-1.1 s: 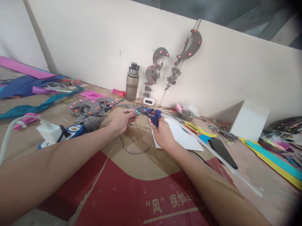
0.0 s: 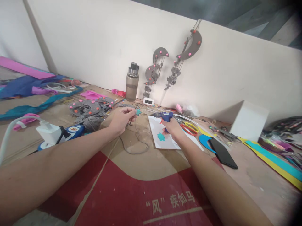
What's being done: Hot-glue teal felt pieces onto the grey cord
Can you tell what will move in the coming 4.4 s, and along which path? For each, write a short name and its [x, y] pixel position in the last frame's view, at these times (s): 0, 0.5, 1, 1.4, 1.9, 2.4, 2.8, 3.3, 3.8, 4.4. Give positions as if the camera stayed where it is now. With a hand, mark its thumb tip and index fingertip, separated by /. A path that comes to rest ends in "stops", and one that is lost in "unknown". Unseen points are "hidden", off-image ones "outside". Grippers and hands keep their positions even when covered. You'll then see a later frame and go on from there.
small teal felt piece: [138, 112] [142, 114] [145, 116] [147, 118] [148, 118] [148, 120] [148, 121] stops
left hand: [137, 111]/[136, 113] [141, 114]/[140, 113] [143, 117]/[144, 116] [146, 120]/[146, 118] [148, 120]/[147, 121] [147, 119]/[148, 121] [148, 120]/[148, 123] stops
right hand: [162, 122]/[163, 121] [164, 125]/[167, 128] [140, 125]/[149, 120] [149, 121]/[149, 122] [150, 121]/[147, 125] [149, 121]/[147, 126] [149, 121]/[149, 127] [150, 121]/[149, 127] [149, 121]/[151, 119] [151, 122]/[150, 123]

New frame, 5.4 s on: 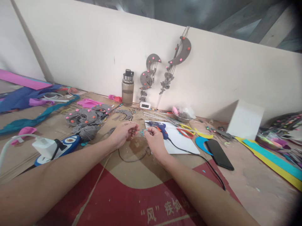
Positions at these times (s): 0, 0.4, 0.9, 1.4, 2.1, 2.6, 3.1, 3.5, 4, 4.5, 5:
blue hot glue gun: [160, 127] [160, 127] [160, 127] [160, 127] [160, 127] [160, 127] [160, 127] [155, 124] [159, 125] [160, 113] [149, 115]
small teal felt piece: [142, 132] [141, 134] [142, 134] [144, 131] [143, 131] [139, 125] [134, 119] [133, 115] [132, 115] [130, 113] [128, 111]
left hand: [137, 125]/[138, 128] [135, 124]/[131, 132] [138, 127]/[139, 128] [140, 125]/[142, 130] [144, 130]/[142, 132] [139, 123]/[136, 125] [133, 117]/[131, 119] [131, 115]/[129, 116] [130, 115]/[130, 117] [129, 114]/[127, 115] [129, 113]/[126, 114]
right hand: [145, 131]/[144, 133] [144, 132]/[144, 134] [144, 133]/[143, 134] [147, 131]/[146, 133] [145, 131]/[145, 133] [143, 132]/[144, 128] [139, 136]/[136, 138] [159, 123]/[161, 123] [162, 131]/[164, 134] [159, 125]/[160, 118] [149, 127]/[148, 120]

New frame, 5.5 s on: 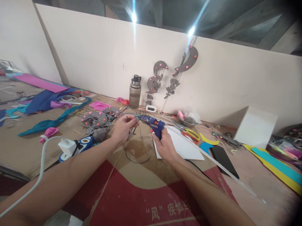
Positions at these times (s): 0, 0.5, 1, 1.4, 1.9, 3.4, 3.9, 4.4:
blue hot glue gun: [154, 124] [154, 125] [154, 124] [154, 125] [154, 125] [153, 126] [158, 128] [162, 129]

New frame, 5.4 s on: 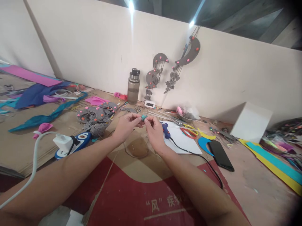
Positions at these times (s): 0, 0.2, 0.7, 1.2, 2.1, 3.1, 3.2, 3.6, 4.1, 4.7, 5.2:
small teal felt piece: [144, 117] [144, 117] [143, 118] [144, 118] [143, 121] [144, 124] [144, 124] [144, 124] [143, 126] [142, 129] [142, 131]
left hand: [142, 118]/[142, 118] [142, 118]/[141, 119] [141, 117]/[140, 120] [142, 117]/[141, 119] [143, 119]/[141, 121] [144, 123]/[142, 124] [144, 123]/[142, 124] [143, 124]/[143, 124] [141, 126]/[142, 126] [143, 129]/[142, 129] [143, 130]/[142, 130]
right hand: [147, 120]/[146, 121] [147, 121]/[145, 122] [145, 121]/[143, 123] [145, 121]/[144, 124] [146, 121]/[145, 123] [147, 120]/[146, 122] [147, 120]/[146, 122] [147, 121]/[146, 123] [147, 123]/[145, 125] [144, 126]/[143, 127] [144, 127]/[143, 127]

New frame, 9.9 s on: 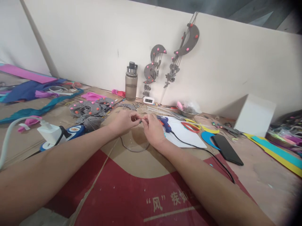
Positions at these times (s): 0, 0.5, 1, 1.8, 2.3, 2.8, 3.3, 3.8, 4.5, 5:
blue hot glue gun: [164, 122] [164, 122] [164, 122] [164, 122] [164, 122] [162, 121] [166, 114] [158, 110] stops
small teal felt piece: [141, 121] [140, 119] [140, 118] [129, 105] [129, 102] [132, 106] [134, 107] [135, 110] [148, 124] [148, 124]
grey cord: [135, 150] [135, 150] [134, 150] [117, 134] [115, 140] [116, 143] [116, 143] [116, 145] [116, 151] [116, 151]
left hand: [139, 120]/[140, 120] [140, 118]/[140, 119] [140, 117]/[140, 119] [128, 102]/[126, 104] [127, 101]/[126, 102] [132, 104]/[130, 105] [133, 106]/[131, 108] [135, 108]/[133, 112] [148, 122]/[148, 125] [149, 124]/[149, 125]
right hand: [144, 120]/[142, 120] [143, 119]/[143, 122] [144, 119]/[144, 122] [139, 116]/[135, 121] [110, 173]/[106, 175] [167, 121]/[170, 124] [166, 122]/[167, 122] [155, 120]/[157, 114] [151, 123]/[156, 119] [153, 121]/[156, 120]

